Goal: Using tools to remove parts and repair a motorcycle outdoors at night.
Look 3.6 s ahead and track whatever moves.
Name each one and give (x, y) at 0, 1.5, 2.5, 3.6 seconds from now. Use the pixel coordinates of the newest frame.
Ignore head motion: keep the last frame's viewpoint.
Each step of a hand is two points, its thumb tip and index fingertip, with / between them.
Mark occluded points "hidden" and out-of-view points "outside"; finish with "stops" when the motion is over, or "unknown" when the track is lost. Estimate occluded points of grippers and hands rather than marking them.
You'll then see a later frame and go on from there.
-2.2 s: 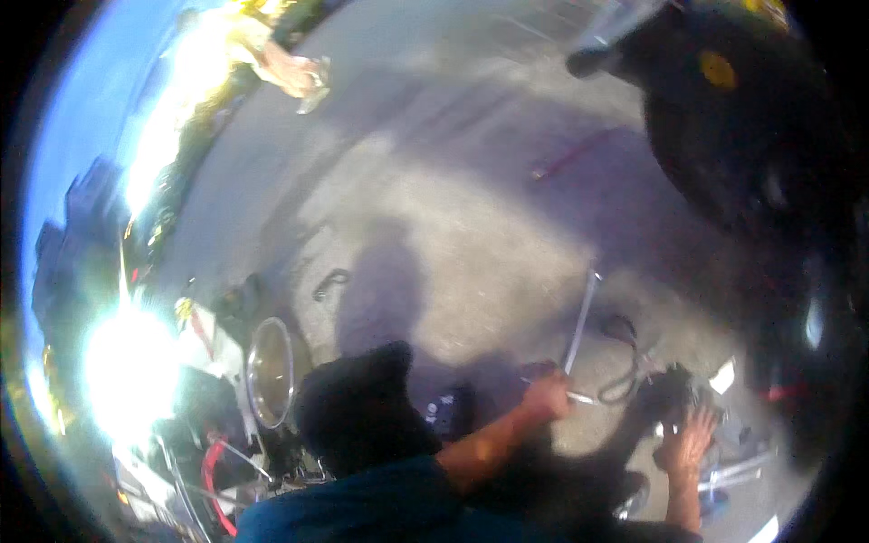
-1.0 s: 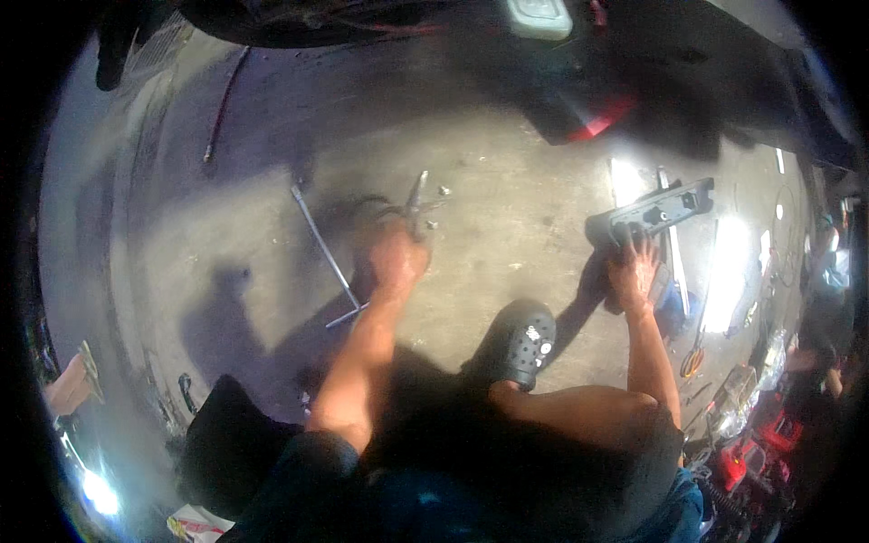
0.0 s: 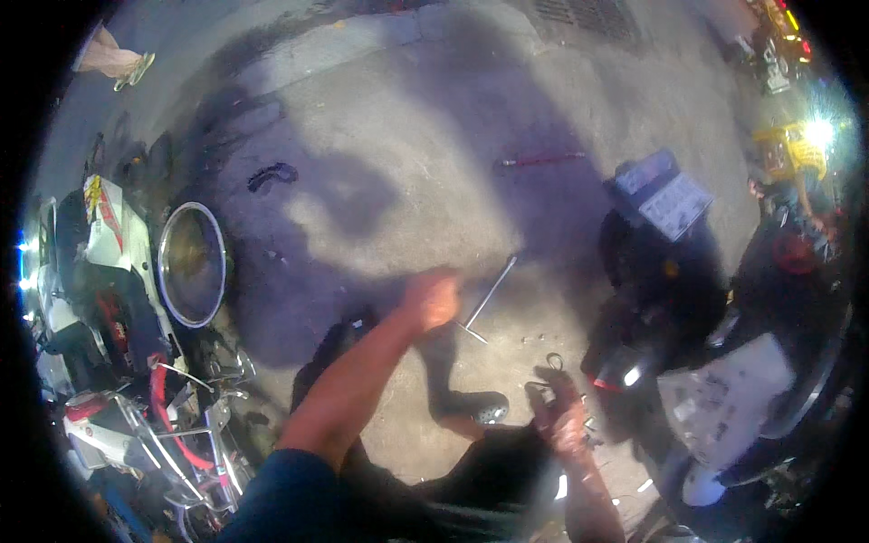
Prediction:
left hand: (434, 297)/(432, 283) outside outside (755, 116)/(751, 118)
right hand: (526, 391)/(532, 372) (522, 240)/(515, 245) (599, 107)/(588, 115) (691, 118)/(679, 117)

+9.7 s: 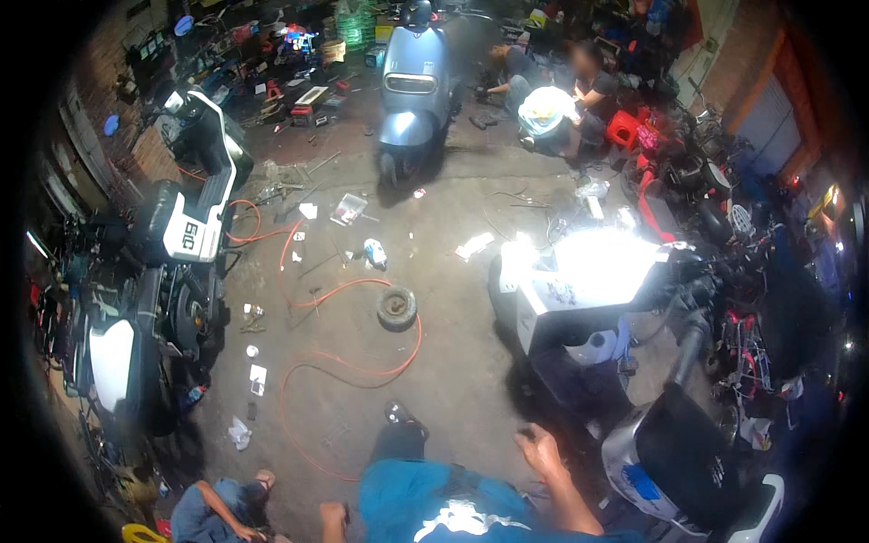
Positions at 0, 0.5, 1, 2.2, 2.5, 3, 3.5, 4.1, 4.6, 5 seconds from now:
left hand: (342, 492)/(344, 493) (310, 382)/(312, 383) (315, 400)/(316, 403) (351, 342)/(352, 351) (373, 316)/(371, 322) (448, 364)/(449, 374) (499, 357)/(501, 358) (460, 439)/(463, 440) (485, 407)/(488, 403) (442, 406)/(441, 403)
right hand: (520, 430)/(526, 420) (444, 327)/(452, 322) (453, 265)/(457, 265) (472, 209)/(474, 212) (470, 197)/(470, 203) (413, 198)/(412, 203) (351, 220)/(353, 223) (312, 336)/(313, 334) (275, 416)/(275, 412) outside

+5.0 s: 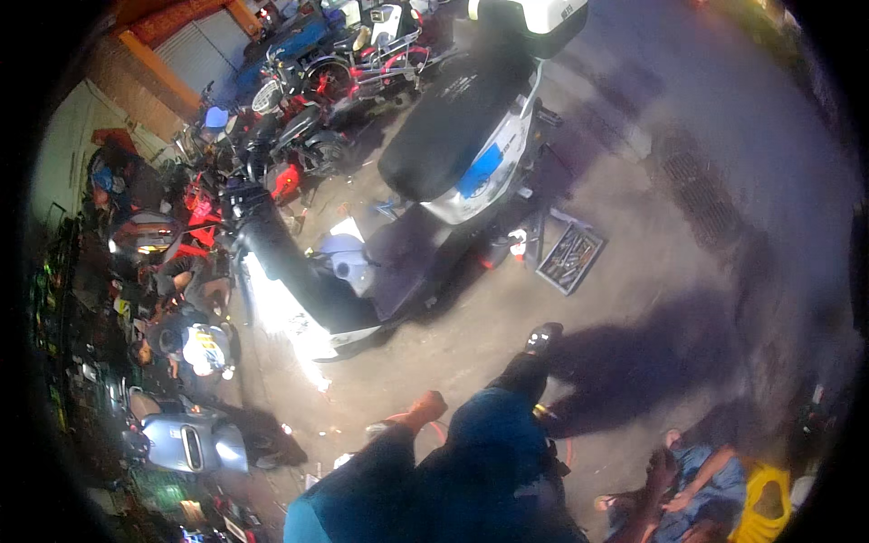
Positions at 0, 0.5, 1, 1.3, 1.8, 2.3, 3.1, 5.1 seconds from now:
metal socket bit: hidden hidden hidden hidden hidden (570, 238) (590, 220) (524, 18)
left hand: (424, 401)/(423, 401) (494, 274)/(490, 280) (536, 380)/(540, 382) (590, 385)/(587, 388) (608, 252)/(605, 255) (600, 225)/(600, 229) (610, 241)/(598, 244) (601, 110)/(602, 113)
right hand: (651, 440)/(653, 433) (670, 379)/(669, 381) (727, 297)/(725, 301) (693, 196)/(692, 197) (618, 233)/(619, 232) (568, 240)/(568, 238) (599, 227)/(596, 225) (520, 20)/(521, 22)

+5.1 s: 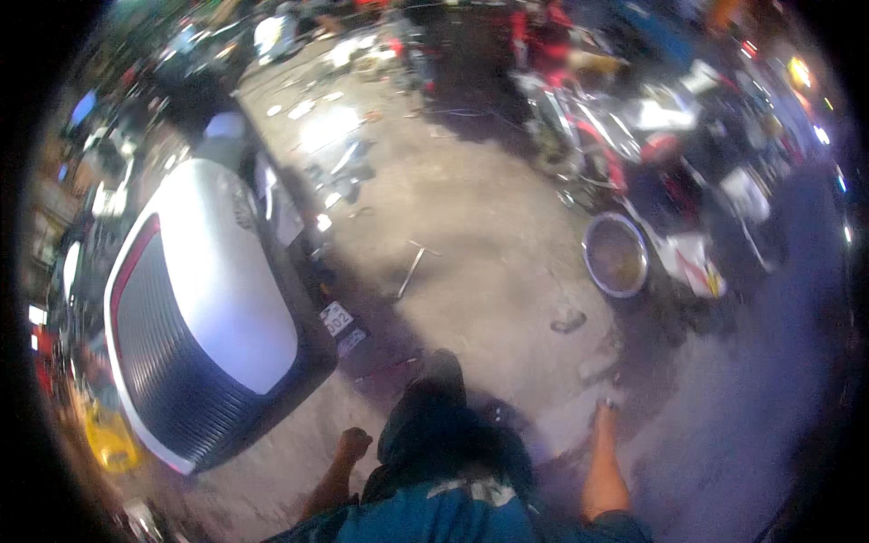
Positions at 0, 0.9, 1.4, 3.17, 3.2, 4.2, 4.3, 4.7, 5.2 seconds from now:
blue cordless impact wrench: hidden (375, 131) (375, 131) (375, 140) (372, 148) (423, 227) (425, 226) (424, 221) (423, 233)
metal socket bit: (607, 398) (541, 138) (440, 123) hidden hidden (392, 239) (396, 239) (399, 241) (386, 242)
dark impact socket: hidden hidden (526, 254) (378, 205) (378, 202) hidden hidden hidden hidden
left hand: (370, 438)/(367, 437) (502, 332)/(507, 335) (503, 269)/(500, 274) (384, 198)/(376, 207) (384, 195)/(375, 205) (429, 226)/(424, 236) (432, 226)/(425, 236) (435, 230)/(426, 243) (432, 231)/(432, 232)
right hand: (596, 389)/(605, 389) (534, 148)/(536, 147) (433, 140)/(436, 139) (376, 139)/(375, 142) (372, 145)/(370, 147) (371, 244)/(381, 243) (375, 246)/(385, 244) (383, 248)/(389, 246) (387, 249)/(391, 252)

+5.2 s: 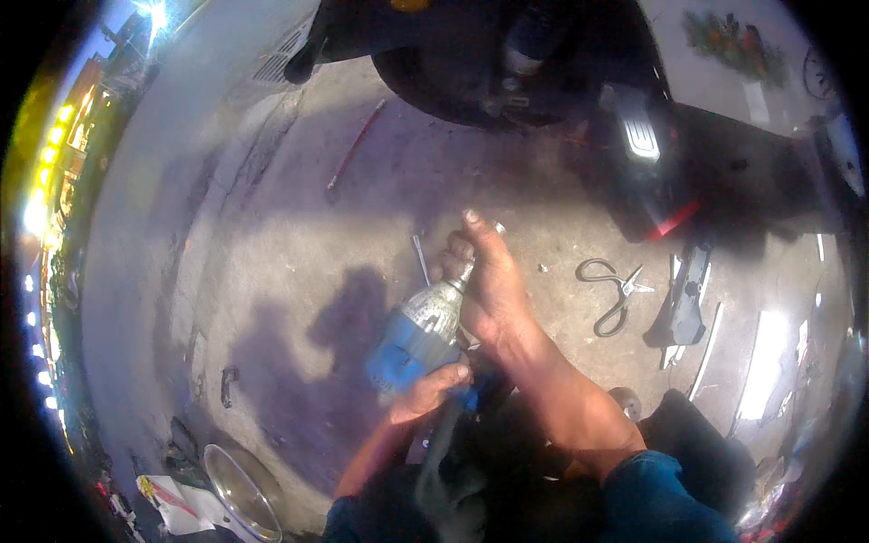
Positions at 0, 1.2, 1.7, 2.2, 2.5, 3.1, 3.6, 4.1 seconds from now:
blue cordless impact wrench: (415, 339) (458, 240) (473, 216) (489, 225) (439, 245) outside (169, 534) (120, 462)
metal socket bit: (494, 231) hidden hidden hidden hidden (809, 383) hidden hidden
dark impact socket: hidden (468, 166) (482, 140) (502, 148) (484, 182) hidden hidden hidden
left hand: (460, 367)/(466, 364) (487, 256)/(481, 235) (484, 235)/(483, 212) (489, 245)/(482, 216) (434, 314)/(433, 284) outside (177, 542)/(172, 509) (119, 433)/(126, 418)
right hand: (469, 215)/(461, 227) (464, 135)/(466, 147) (474, 124)/(470, 131) (493, 130)/(480, 143) (514, 176)/(484, 181) (809, 382)/(787, 392) (764, 323)/(749, 350) (440, 273)/(462, 257)

